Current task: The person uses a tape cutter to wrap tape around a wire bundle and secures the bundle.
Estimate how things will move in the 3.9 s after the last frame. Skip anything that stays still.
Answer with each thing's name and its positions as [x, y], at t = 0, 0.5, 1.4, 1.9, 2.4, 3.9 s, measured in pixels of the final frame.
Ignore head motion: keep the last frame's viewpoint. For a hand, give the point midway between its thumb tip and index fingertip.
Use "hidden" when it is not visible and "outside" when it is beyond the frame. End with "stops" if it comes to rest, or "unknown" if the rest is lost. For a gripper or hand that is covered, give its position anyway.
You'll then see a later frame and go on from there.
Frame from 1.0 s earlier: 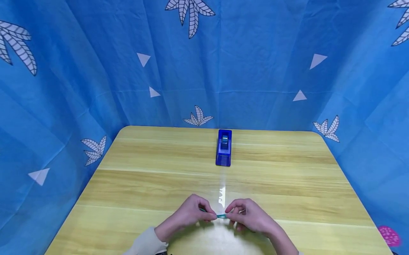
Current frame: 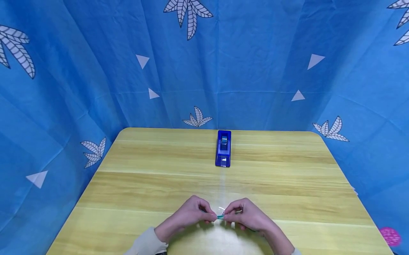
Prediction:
left hand: [217, 218] [217, 216] [215, 216] [213, 214] [213, 215] [211, 211]
right hand: [224, 216] [230, 214] [228, 211] [235, 211] [236, 212] [234, 209]

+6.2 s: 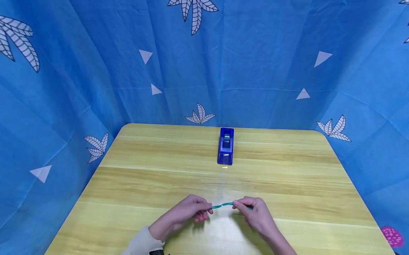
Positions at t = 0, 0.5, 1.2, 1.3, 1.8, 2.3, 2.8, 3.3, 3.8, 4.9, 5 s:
right hand: [233, 204] [232, 203] [231, 210] [231, 211] [231, 212] [233, 207] [234, 209] [235, 206] [234, 204] stops

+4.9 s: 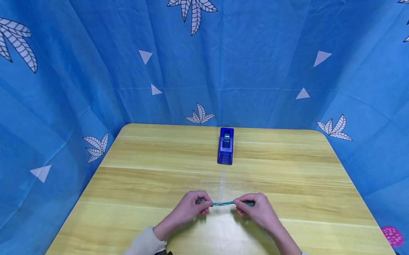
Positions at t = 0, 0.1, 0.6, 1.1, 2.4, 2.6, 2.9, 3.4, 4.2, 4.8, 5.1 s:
left hand: [214, 204] [214, 204] [213, 205] [215, 204] [215, 201] [215, 201] [214, 199] stops

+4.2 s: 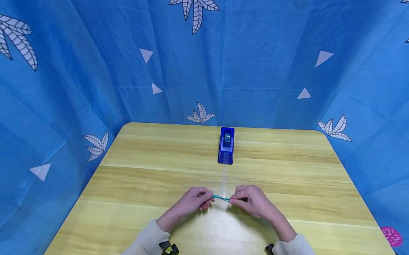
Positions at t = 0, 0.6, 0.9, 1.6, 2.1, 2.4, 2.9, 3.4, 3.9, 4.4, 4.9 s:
green wire bundle: [221, 198] [224, 198] [224, 198] [225, 197] [225, 196] [224, 196] [224, 194] [223, 193] [224, 192] stops
right hand: [230, 201] [236, 199] [236, 197] [236, 194] [236, 194] [235, 196] [236, 193] stops

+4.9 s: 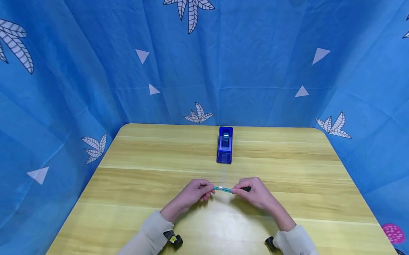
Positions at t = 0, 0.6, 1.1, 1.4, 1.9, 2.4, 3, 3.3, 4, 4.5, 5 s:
left hand: [215, 190] [214, 187] [215, 187] [215, 186] [214, 185] [215, 185] [215, 185] [216, 185] [216, 184] [216, 182] [216, 180]

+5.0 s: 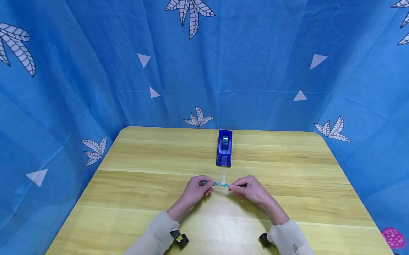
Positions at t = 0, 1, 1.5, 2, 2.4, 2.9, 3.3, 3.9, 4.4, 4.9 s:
green wire bundle: [222, 184] [222, 184] [222, 183] [223, 182] [223, 182] [223, 181] [224, 178] stops
right hand: [231, 188] [234, 186] [234, 184] [233, 179] [233, 183] [233, 180] [233, 177] [230, 178] [230, 179] [232, 176]

